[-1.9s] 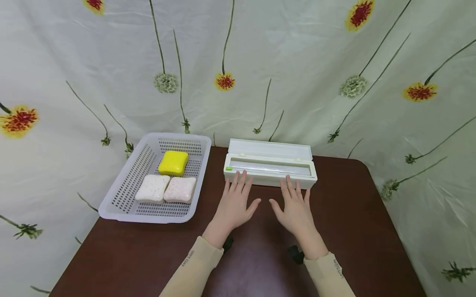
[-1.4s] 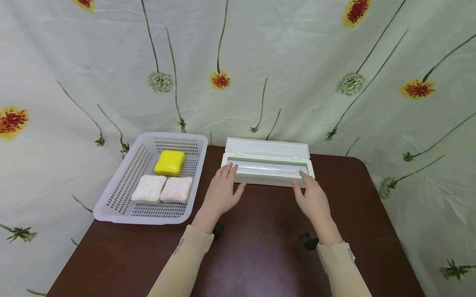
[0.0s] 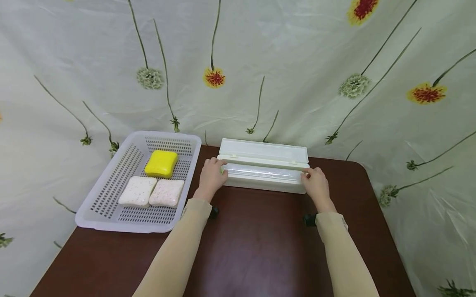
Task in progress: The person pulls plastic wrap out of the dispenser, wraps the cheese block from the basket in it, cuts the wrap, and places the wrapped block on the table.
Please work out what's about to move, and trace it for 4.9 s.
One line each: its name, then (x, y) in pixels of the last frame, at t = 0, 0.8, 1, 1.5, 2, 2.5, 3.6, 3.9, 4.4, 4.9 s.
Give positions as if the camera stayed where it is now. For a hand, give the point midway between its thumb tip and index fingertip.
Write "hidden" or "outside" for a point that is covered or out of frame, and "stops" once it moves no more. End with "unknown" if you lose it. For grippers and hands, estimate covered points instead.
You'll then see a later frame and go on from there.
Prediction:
clear plastic wrap sheet: (263, 173) (262, 172) (262, 172) (263, 173) (265, 171) (265, 165) (271, 143) (272, 138) (272, 140) (266, 183)
left hand: (218, 167) (221, 169) (219, 170) (217, 168) (217, 160) (218, 148) (215, 101) (214, 90) (209, 95) (195, 178)
right hand: (293, 172) (286, 175) (287, 174) (290, 170) (292, 166) (297, 157) (321, 117) (327, 108) (333, 113) (332, 201)

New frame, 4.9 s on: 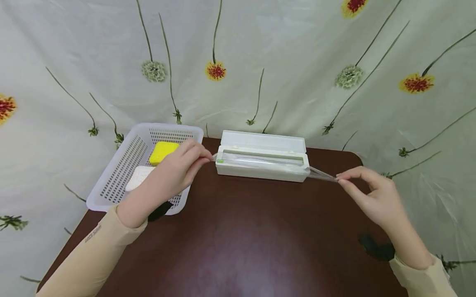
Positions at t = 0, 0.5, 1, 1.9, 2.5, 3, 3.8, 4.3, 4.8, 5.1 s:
clear plastic wrap sheet: (268, 166) (264, 206) (260, 215) (259, 212) (259, 212) stops
left hand: (202, 160) (203, 236) (205, 255) (203, 259) (200, 260) (198, 264) (188, 220) (147, 156) (152, 154) (160, 164)
right hand: (328, 181) (312, 244) (293, 261) (290, 263) (291, 266) (285, 260) (270, 252) stops

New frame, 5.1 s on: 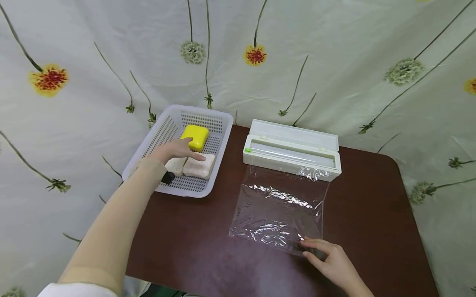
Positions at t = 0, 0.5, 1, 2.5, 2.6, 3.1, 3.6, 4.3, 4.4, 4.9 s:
pink-speckled white cheese block: (199, 165) (199, 165) (200, 164) (203, 157) (204, 153) (209, 131) (255, 166) (285, 199) (284, 199) (282, 202)
left hand: (189, 148) (195, 157) (193, 163) (190, 153) (190, 150) (195, 131) (240, 162) (269, 196) stops
right hand: (291, 247) (296, 248) (297, 250) (303, 259) (304, 260) (309, 259) (311, 257) (314, 257) (314, 256) (307, 249)

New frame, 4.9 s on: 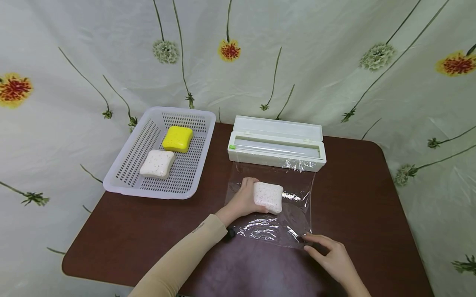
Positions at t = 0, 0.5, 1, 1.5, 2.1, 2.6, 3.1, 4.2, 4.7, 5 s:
clear plastic wrap sheet: (270, 205) (270, 205) (270, 205) (270, 205) (269, 201) (270, 196) stops
left hand: (254, 195) (253, 198) (241, 203) (218, 227) (216, 228) (216, 219) (222, 198) (223, 201) (220, 203) (222, 207)
right hand: (294, 241) (279, 215) (278, 216) (294, 242) (297, 243) (302, 233) (304, 214) (298, 211) (295, 218) (294, 220)

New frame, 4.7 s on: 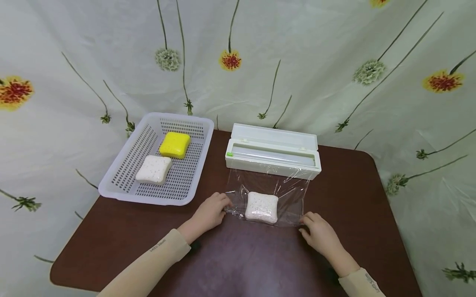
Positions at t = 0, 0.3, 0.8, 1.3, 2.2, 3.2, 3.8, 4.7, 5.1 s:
pink-speckled white cheese block: (262, 207) (262, 207) (262, 207) (262, 207) (267, 192) (266, 177) stops
clear plastic wrap sheet: (266, 199) (267, 199) (266, 199) (266, 199) (270, 190) (271, 180) stops
left hand: (217, 209) (219, 213) (219, 211) (219, 211) (223, 184) (226, 163) (224, 162) (225, 155) (224, 156)
right hand: (291, 225) (290, 227) (292, 226) (292, 226) (301, 200) (298, 176) (298, 174) (270, 161) (227, 157)

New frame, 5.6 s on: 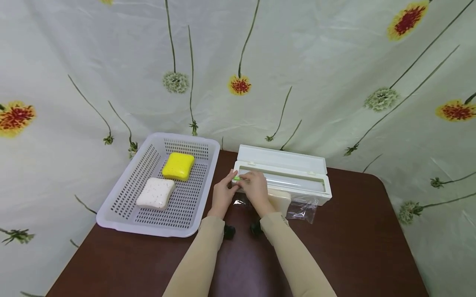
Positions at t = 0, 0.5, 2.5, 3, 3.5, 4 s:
green sliding cutter tab: (237, 178) (237, 179) (306, 188) (307, 189) (308, 188) (325, 193)
right hand: (229, 179) (229, 178) (295, 188) (300, 189) (298, 189) (314, 190)

